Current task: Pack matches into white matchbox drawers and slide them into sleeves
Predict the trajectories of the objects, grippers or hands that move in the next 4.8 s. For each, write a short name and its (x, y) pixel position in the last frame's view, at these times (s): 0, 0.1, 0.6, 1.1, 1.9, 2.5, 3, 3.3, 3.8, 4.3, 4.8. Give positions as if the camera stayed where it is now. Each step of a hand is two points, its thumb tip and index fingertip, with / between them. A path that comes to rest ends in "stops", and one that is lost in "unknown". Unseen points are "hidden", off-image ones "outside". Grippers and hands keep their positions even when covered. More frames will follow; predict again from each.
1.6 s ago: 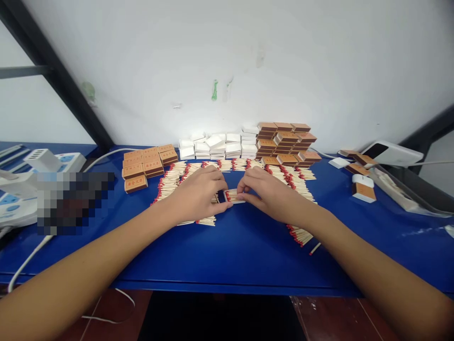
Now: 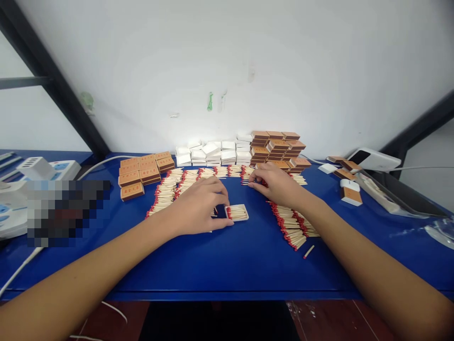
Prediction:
white matchbox drawer: (237, 213) (242, 220) (241, 216) (239, 214) (234, 207) (234, 208) (235, 207) (235, 207) (234, 207) (240, 205) (249, 183)
orange-brown matchbox sleeve: hidden hidden hidden hidden (274, 145) (274, 147) (260, 152) (233, 186) (231, 186) (230, 187) (224, 181)
left hand: (236, 226)/(231, 214) (238, 229)/(231, 217) (238, 225)/(233, 214) (237, 224)/(231, 213) (231, 217)/(224, 208) (231, 219)/(223, 208) (233, 203)/(228, 175) (221, 188)/(217, 182) (231, 194)/(228, 183) (228, 193)/(224, 188) (217, 187)/(218, 182)
right hand: (249, 183)/(252, 186) (250, 184)/(252, 186) (250, 182)/(252, 185) (253, 178)/(254, 184) (270, 143)/(281, 145) (267, 146)/(282, 147) (250, 155)/(268, 155) (223, 187)/(244, 183) (243, 223)/(239, 203) (248, 216)/(246, 200) (254, 192)/(251, 180)

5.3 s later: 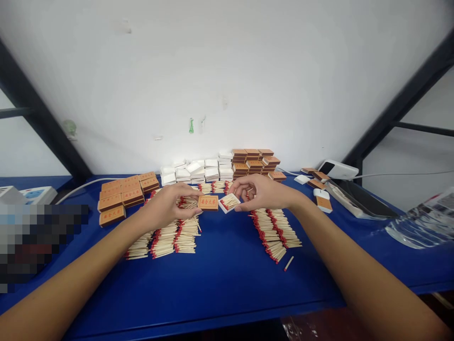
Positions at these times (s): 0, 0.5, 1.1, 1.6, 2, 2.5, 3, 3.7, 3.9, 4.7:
white matchbox drawer: (229, 203) (228, 201) (226, 201) (223, 193) (217, 184) hidden hidden hidden hidden hidden
orange-brown matchbox sleeve: (208, 203) (207, 202) (205, 205) (205, 197) (204, 188) (206, 187) (123, 189) (103, 222) (109, 233) (113, 228)
left hand: (201, 209)/(205, 199) (200, 208)/(204, 198) (199, 211)/(204, 200) (198, 204)/(200, 197) (198, 196)/(201, 189) (202, 197)/(203, 186) (118, 198)/(114, 189) (98, 231)/(98, 220) (97, 243)/(99, 230) (126, 198)/(120, 180)
right hand: (235, 212)/(233, 199) (235, 209)/(231, 196) (233, 209)/(229, 196) (228, 202)/(229, 190) (218, 189)/(218, 179) (205, 202)/(208, 178) (221, 189)/(215, 178) (223, 190)/(221, 190) (223, 190)/(222, 192) (241, 178)/(239, 184)

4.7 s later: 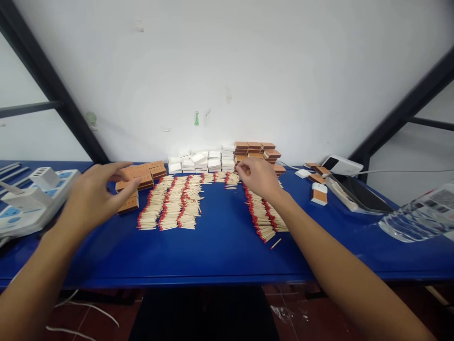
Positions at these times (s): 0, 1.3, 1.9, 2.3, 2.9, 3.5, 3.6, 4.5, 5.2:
white matchbox drawer: hidden (214, 165) (217, 202) stops
red-tipped match: hidden hidden hidden (231, 190) (226, 188) (216, 202) (216, 204) hidden hidden
left hand: (138, 180)/(133, 165) (194, 182)/(195, 181) (210, 207)/(208, 196) (212, 210)/(209, 203) (209, 207)/(209, 200) stops
right hand: (240, 168)/(238, 174) (218, 168)/(219, 169) (229, 189)/(230, 191) (232, 188)/(233, 191) (227, 187)/(230, 190) (220, 199)/(220, 203) (220, 200)/(220, 204) (235, 186)/(236, 189) (234, 186)/(236, 190)

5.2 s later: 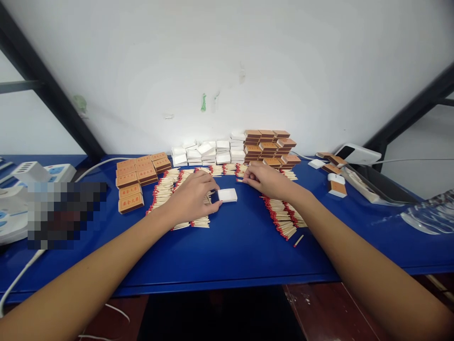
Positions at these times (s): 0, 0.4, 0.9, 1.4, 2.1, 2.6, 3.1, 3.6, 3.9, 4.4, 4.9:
red-tipped match: hidden (243, 185) (241, 186) (240, 186) (240, 186) (238, 186) (227, 196) hidden hidden hidden hidden
right hand: (245, 179)/(247, 183) (244, 180)/(247, 183) (245, 184)/(247, 185) (243, 185)/(245, 185) (241, 183)/(244, 185) (240, 181)/(242, 186) (230, 192)/(233, 196) (245, 178)/(247, 180) stops

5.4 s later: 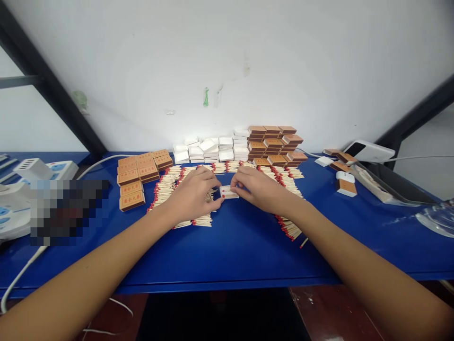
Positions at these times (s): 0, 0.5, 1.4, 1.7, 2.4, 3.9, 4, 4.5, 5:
red-tipped match: hidden hidden hidden (244, 175) (228, 190) hidden hidden hidden hidden
right hand: (232, 188)/(234, 193) (251, 175)/(250, 177) (248, 175)/(248, 178) (246, 175)/(247, 179) (231, 187)/(234, 192) (251, 172)/(249, 175) (252, 173)/(250, 175) (249, 174)/(248, 177) (248, 176)/(250, 179)

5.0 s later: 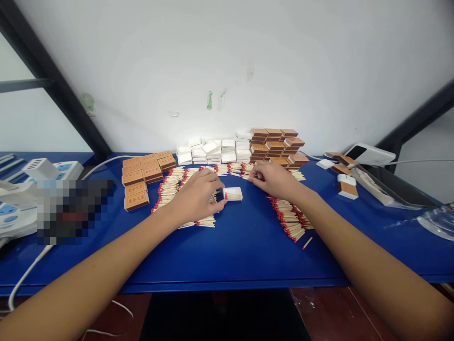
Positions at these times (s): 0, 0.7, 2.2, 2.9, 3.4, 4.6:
red-tipped match: (247, 178) (232, 192) hidden hidden hidden hidden
red-tipped match: hidden hidden hidden hidden (238, 176) (231, 191)
right hand: (250, 177)/(253, 181) (236, 190)/(240, 193) (239, 190)/(244, 193) (236, 193)/(241, 197) (238, 177)/(240, 179) (236, 188)/(239, 192)

